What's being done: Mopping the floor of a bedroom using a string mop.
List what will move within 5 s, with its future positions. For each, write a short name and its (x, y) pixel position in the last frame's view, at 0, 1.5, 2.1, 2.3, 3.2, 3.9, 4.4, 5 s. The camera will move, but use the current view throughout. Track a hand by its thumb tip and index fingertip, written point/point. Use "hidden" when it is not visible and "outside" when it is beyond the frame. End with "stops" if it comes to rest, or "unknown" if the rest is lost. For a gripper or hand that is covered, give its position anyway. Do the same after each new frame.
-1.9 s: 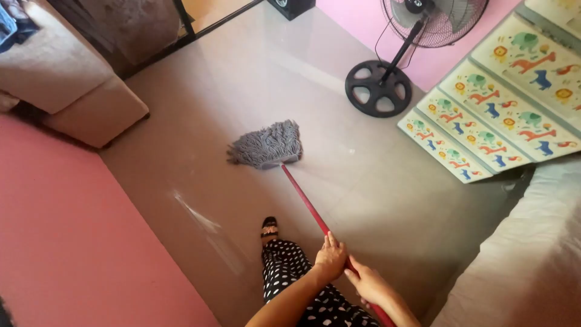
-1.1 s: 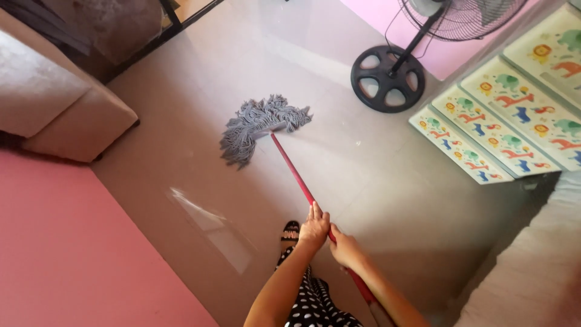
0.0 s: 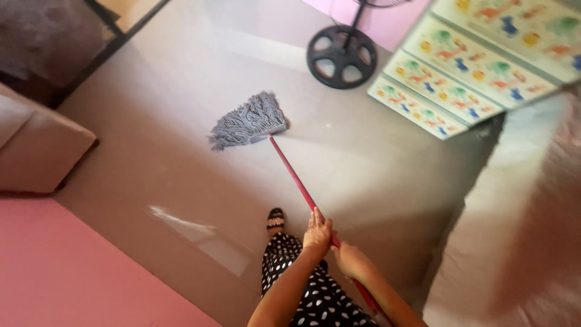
string mop with red handle and gray head: (292, 173) (296, 88) (285, 170) (294, 221) (228, 207) (222, 194) (307, 232) (320, 258)
left hand: (335, 232)/(327, 222) (321, 137)/(317, 133) (334, 211)/(328, 208) (348, 253)/(346, 250) (286, 221)/(278, 219) (285, 200)/(280, 196) (359, 215)/(357, 212) (370, 239)/(368, 237)
right hand: (332, 245)/(338, 254) (308, 132)/(320, 139) (343, 237)/(343, 225) (379, 284)/(369, 266) (283, 250)/(292, 238) (299, 215)/(288, 201) (404, 219)/(379, 212) (409, 254)/(403, 251)

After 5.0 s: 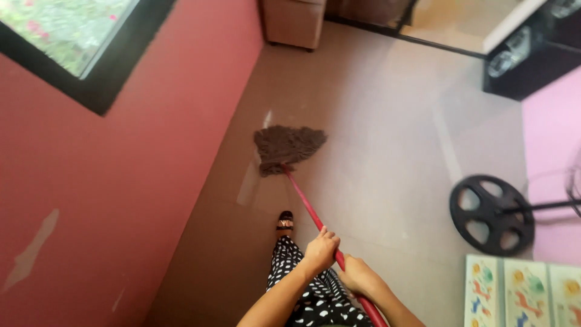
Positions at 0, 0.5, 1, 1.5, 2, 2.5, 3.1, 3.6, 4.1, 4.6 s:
string mop with red handle and gray head: (305, 201) (276, 131) (273, 119) (281, 131) (305, 205) (293, 191) (383, 288) (355, 294) (360, 293) (338, 271)
left hand: (334, 249)/(335, 247) (301, 174)/(302, 167) (302, 167)/(300, 162) (314, 170)/(315, 166) (354, 249)/(353, 239) (328, 217)/(326, 215) (429, 293)/(418, 296) (410, 299)/(400, 302) (444, 318)/(425, 318) (387, 281)/(383, 278)
right hand: (344, 270)/(342, 269) (301, 177)/(304, 180) (300, 160)/(300, 162) (320, 185)/(319, 180) (373, 268)/(368, 259) (340, 241)/(337, 236) outside outside outside/(438, 319) (426, 313)/(416, 309)

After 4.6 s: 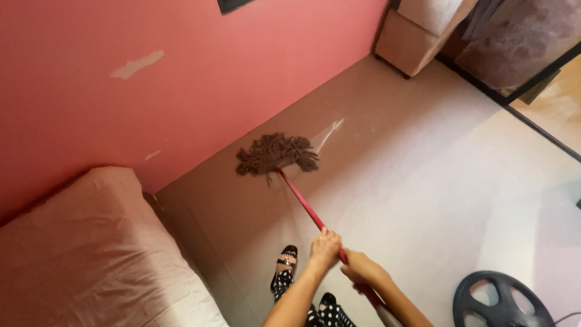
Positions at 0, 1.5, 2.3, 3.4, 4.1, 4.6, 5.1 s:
string mop with red handle and gray head: (302, 201) (271, 140) (292, 212) (276, 157) (272, 128) (264, 187) (299, 169)
left hand: (337, 243)/(336, 241) (294, 187)/(293, 184) (300, 276)/(303, 275) (275, 209)/(279, 210) (259, 176)/(263, 177) (220, 246)/(227, 248) (264, 216)/(270, 219)
right hand: (348, 265)/(343, 262) (280, 185)/(284, 185) (282, 303)/(282, 296) (264, 218)/(267, 216) (238, 168)/(254, 171) (195, 230)/(214, 231) (244, 202)/(260, 210)

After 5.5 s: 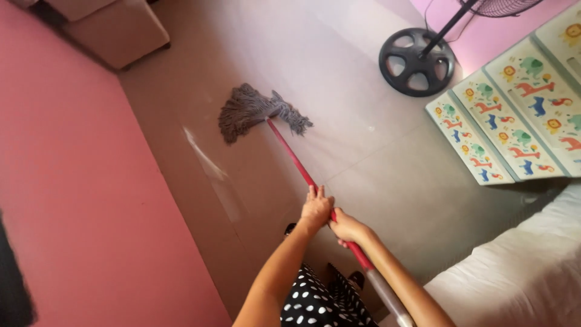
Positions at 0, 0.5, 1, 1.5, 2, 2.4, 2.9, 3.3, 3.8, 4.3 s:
string mop with red handle and gray head: (296, 161) (304, 189) (355, 283) (351, 242) (356, 261) (351, 255) (342, 185) (338, 141) (345, 55) (342, 20)
left hand: (329, 206)/(332, 202) (334, 242)/(340, 237) outside (365, 310)/(372, 302) outside/(373, 323) outside/(373, 325) (359, 265)/(356, 247) (355, 207)/(358, 201) (366, 111)/(368, 112) (360, 72)/(362, 68)
right hand: (330, 222)/(332, 215) (337, 262)/(342, 257) outside outside outside outside (350, 261)/(351, 266) (349, 218)/(356, 219) (364, 112)/(368, 117) (358, 80)/(356, 81)

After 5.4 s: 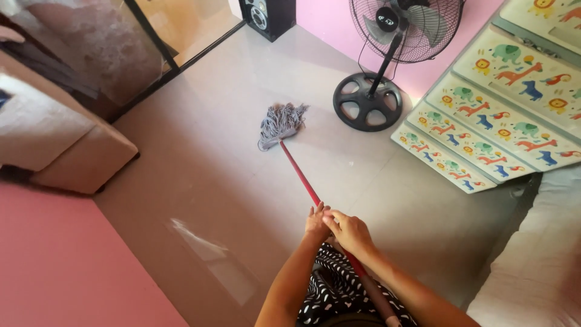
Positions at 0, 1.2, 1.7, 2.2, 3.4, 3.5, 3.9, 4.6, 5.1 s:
string mop with red handle and gray head: (302, 177) (386, 288) (390, 266) (362, 183) (394, 242) (407, 258) (421, 266) (390, 191) (376, 210)
left hand: (330, 225)/(333, 219) outside outside/(425, 318) (386, 233)/(389, 231) (418, 307)/(424, 288) outside/(438, 308) outside (405, 242)/(407, 236) (387, 284)/(393, 267)
right hand: (327, 218)/(327, 219) outside outside (407, 239)/(402, 226) outside/(441, 307) outside outside (421, 257)/(411, 249) (392, 288)/(387, 288)

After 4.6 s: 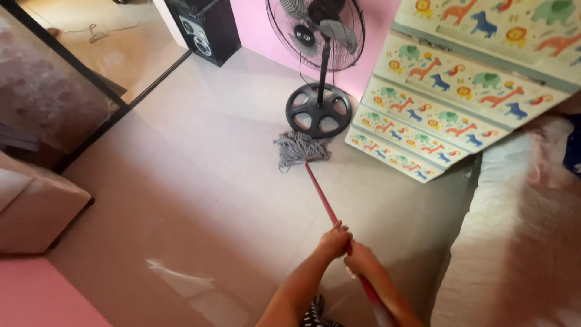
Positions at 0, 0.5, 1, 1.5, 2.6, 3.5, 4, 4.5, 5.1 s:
string mop with red handle and gray head: (323, 198) (313, 220) (341, 323) (344, 288) (345, 225) outside outside (340, 274) outside
left hand: (347, 246)/(350, 239) (336, 291)/(341, 272) outside outside (341, 307)/(347, 291) outside outside outside/(340, 319) outside
right hand: (353, 260)/(346, 253) (331, 297)/(328, 297) outside outside (337, 301)/(338, 291) outside outside outside outside

